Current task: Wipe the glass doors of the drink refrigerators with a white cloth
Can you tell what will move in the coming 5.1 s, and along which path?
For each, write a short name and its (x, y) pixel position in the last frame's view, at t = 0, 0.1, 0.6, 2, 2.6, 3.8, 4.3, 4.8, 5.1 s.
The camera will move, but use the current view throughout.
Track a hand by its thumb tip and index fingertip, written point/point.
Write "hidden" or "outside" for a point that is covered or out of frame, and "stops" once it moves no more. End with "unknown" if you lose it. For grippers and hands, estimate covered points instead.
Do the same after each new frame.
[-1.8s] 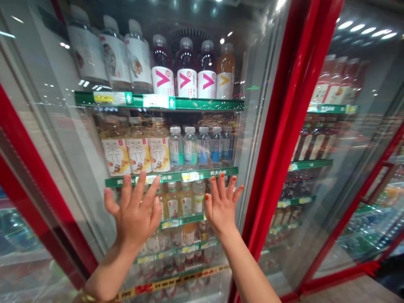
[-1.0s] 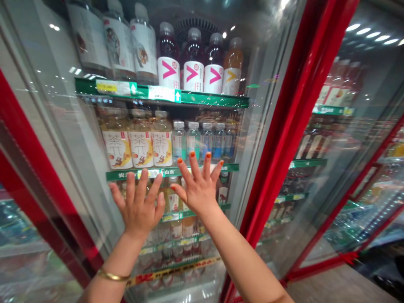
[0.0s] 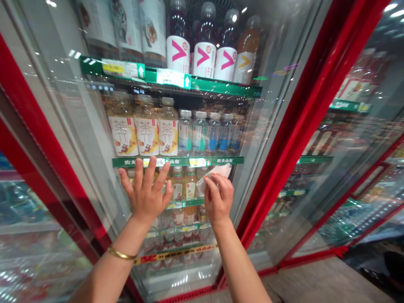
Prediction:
white cloth: (213, 175) (214, 176) (201, 192) (199, 175) (201, 189) (227, 165) (221, 169) (217, 164) (224, 181)
left hand: (169, 180)/(169, 165) (169, 181)/(169, 165) (170, 184)/(169, 168) (154, 193)/(142, 181) (146, 196)/(133, 183) (147, 197)/(133, 185) stops
right hand: (209, 186)/(207, 176) (211, 189)/(213, 175) (183, 202)/(196, 186) (192, 188)/(201, 172) (191, 196)/(197, 181) (209, 174)/(227, 160) (205, 180)/(223, 166) (203, 176)/(221, 161) (210, 185)/(227, 171)

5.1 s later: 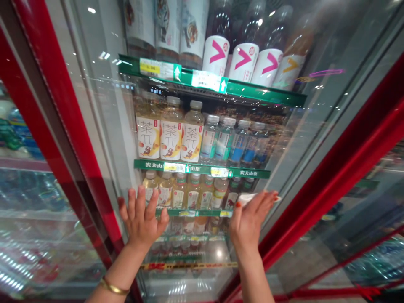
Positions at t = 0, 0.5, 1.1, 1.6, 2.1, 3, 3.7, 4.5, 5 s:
white cloth: (254, 199) (260, 198) (274, 182) (252, 184) (241, 174) (214, 162) (233, 162) (179, 186) (185, 188)
left hand: (164, 205)/(156, 194) (163, 205)/(157, 195) (216, 192)/(227, 175) (216, 192)/(227, 175) (214, 195)/(227, 178) (179, 189)/(177, 174) (161, 194)/(153, 176) (170, 207)/(150, 184) (164, 213)/(165, 185)
right hand: (235, 200)/(260, 188) (239, 200)/(266, 190) (249, 191)/(278, 180) (238, 196)/(261, 182) (229, 188)/(250, 170) (203, 179)/(213, 156) (209, 174)/(224, 150) (162, 191)/(161, 171) (168, 197)/(171, 172)

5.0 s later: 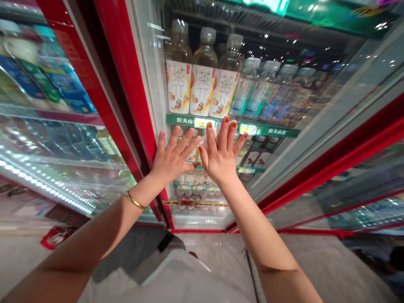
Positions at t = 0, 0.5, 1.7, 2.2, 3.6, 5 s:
white cloth: (220, 140) hidden (259, 134) (269, 124) (280, 125) (307, 128)
left hand: (196, 163)/(199, 138) (197, 162)/(186, 139) (209, 146)/(197, 97) (209, 145)/(198, 96) (202, 133)/(201, 99) (230, 134)/(249, 111)
right hand: (202, 148)/(207, 124) (196, 152)/(202, 130) (236, 137)/(269, 123) (243, 132)/(282, 114) (252, 132)/(294, 116) (275, 133)/(321, 116)

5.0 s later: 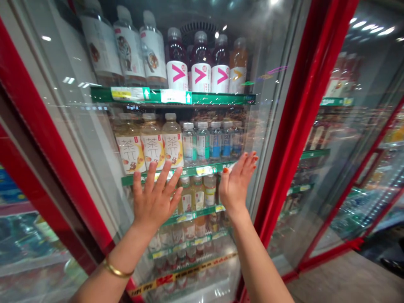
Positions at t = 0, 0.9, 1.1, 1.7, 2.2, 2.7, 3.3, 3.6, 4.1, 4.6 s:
white cloth: (236, 167) (239, 205) (201, 213) (241, 227) (234, 211) (234, 186) (256, 125) (224, 130) (238, 113) (209, 101)
left hand: (180, 186)/(181, 169) (180, 188)/(182, 169) (180, 189)/(182, 170) (179, 189)/(182, 170) (180, 189)/(180, 172) (173, 198)/(174, 181) (166, 166)/(167, 144) (176, 140)/(179, 108) (179, 122)/(184, 85) (167, 130)/(161, 87)
right hand: (219, 174)/(238, 158) (224, 209)/(244, 202) (197, 216)/(208, 202) (229, 227)/(249, 222) (223, 213)/(241, 205) (226, 193)/(234, 175) (235, 140)/(253, 111) (213, 153)/(215, 124) (220, 132)/(232, 94) (219, 126)/(227, 88)

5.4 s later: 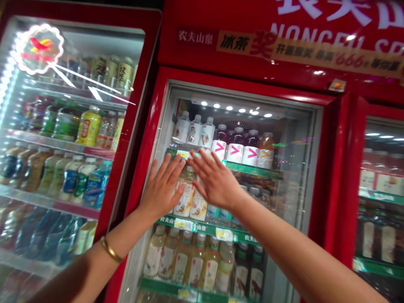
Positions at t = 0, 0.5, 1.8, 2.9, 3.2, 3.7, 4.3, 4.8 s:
white cloth: (206, 157) (180, 157) (241, 158) (272, 274) (246, 246) (242, 246) (263, 263) (260, 249)
left hand: (183, 183)/(186, 162) (184, 181)/(161, 147) (194, 180)/(193, 155) (216, 230)/(221, 210) (216, 231)/(221, 210) (202, 238)/(213, 219) (182, 245)/(181, 225) (183, 245)/(182, 226)
right hand: (198, 179)/(193, 155) (178, 174)/(169, 152) (225, 177)/(229, 153) (255, 268)/(272, 251) (232, 262)/(248, 243) (229, 260)/(240, 239) (244, 256)/(269, 244) (241, 243)/(271, 233)

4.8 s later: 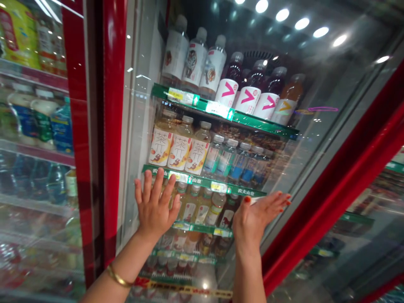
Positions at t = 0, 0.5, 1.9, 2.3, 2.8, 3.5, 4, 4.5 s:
white cloth: (258, 200) hidden (161, 181) (158, 194) (221, 191) (262, 185) (251, 187) (240, 181)
left hand: (176, 194)/(175, 178) (163, 196)/(159, 179) (150, 215)/(131, 197) (148, 217)/(130, 197) (180, 187)/(180, 168) stops
right hand: (237, 195)/(272, 188) (243, 191)/(274, 182) (157, 198)/(142, 179) (158, 207)/(145, 189) (199, 200)/(202, 180) (242, 191)/(271, 179) (236, 194)/(260, 181) (221, 195)/(239, 177)

